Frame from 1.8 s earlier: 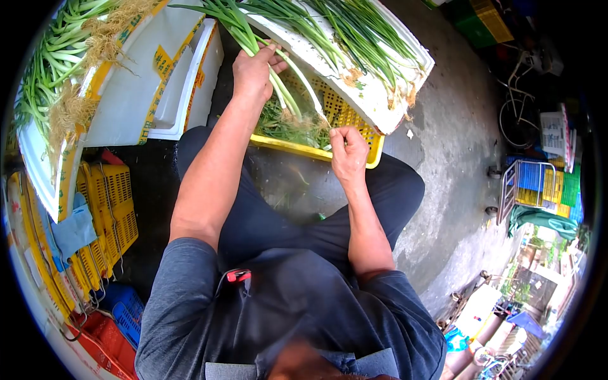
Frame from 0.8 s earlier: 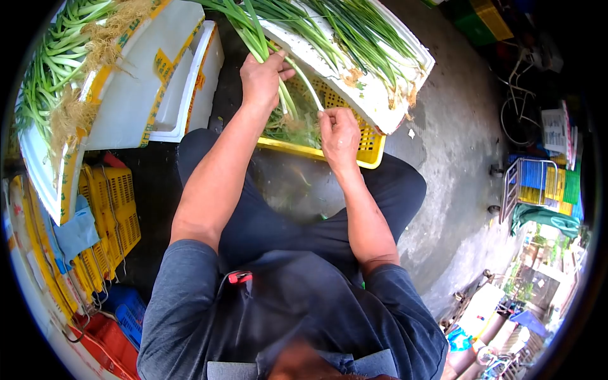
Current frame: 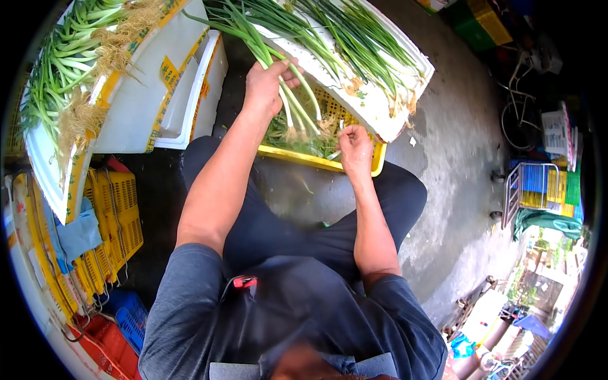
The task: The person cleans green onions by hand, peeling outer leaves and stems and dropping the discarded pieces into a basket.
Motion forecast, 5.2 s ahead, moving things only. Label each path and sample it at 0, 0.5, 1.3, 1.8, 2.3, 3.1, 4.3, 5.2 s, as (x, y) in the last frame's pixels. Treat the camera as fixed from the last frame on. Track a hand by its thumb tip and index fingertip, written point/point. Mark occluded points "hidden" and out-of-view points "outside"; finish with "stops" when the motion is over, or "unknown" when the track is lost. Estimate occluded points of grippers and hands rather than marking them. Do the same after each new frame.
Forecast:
bunch of green onions: (270, 65) (285, 67) (299, 71) (297, 73) (296, 72) (309, 76) (291, 72) (309, 72)
left hand: (284, 60)/(284, 56) (300, 64)/(303, 64) (315, 72)/(318, 74) (311, 71)/(317, 72) (311, 71)/(316, 73) (322, 78)/(327, 78) (307, 72)/(306, 70) (321, 76)/(325, 71)
right hand: (342, 134)/(342, 135) (329, 110)/(332, 106) (330, 94)/(322, 97) (319, 117)/(315, 119) (336, 112)/(331, 115) (320, 104)/(316, 105) (383, 137)/(378, 140) (330, 120)/(326, 119)

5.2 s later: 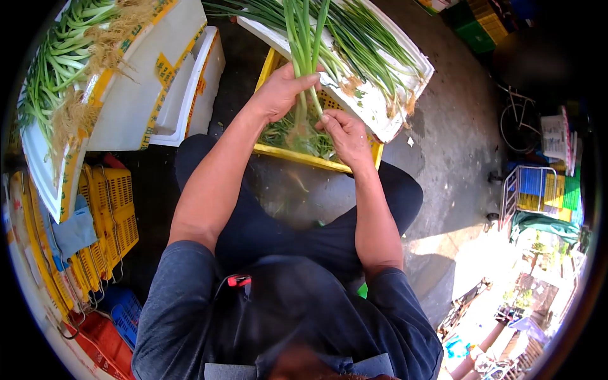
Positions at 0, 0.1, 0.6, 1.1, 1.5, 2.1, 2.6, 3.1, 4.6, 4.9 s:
bunch of green onions: (305, 70) (304, 70) (306, 71) (310, 73) (312, 75) (314, 78) (310, 76) (280, 60) (303, 67) (315, 76)
left hand: (316, 75)/(321, 69) (317, 75)/(320, 68) (320, 79)/(320, 77) (324, 84)/(324, 81) (326, 88)/(325, 85) (327, 90)/(326, 88) (323, 86)/(323, 85) (295, 62)/(296, 60) (314, 78)/(316, 74) (323, 88)/(326, 85)
right hand: (326, 119)/(321, 118) (324, 114)/(320, 114) (327, 108)/(324, 109) (328, 102)/(324, 106) (328, 104)/(325, 105) (327, 107)/(326, 109) (351, 109)/(346, 107) (374, 126)/(370, 130) (295, 126)/(300, 115) (304, 134)/(305, 132)

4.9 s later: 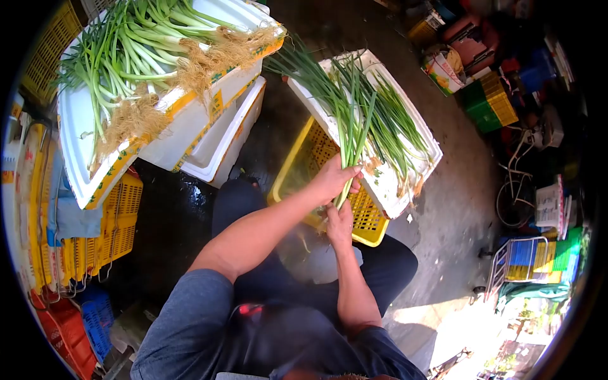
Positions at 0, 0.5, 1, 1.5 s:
bunch of green onions: (351, 155) (333, 136) (321, 135) (329, 144)
left hand: (357, 168)/(359, 165) (343, 136)/(341, 126) (321, 118)/(325, 114) (312, 111)/(315, 103)
right hand: (330, 202)/(330, 201) (329, 214)/(330, 215) (336, 218)/(337, 220) (347, 224)/(347, 224)

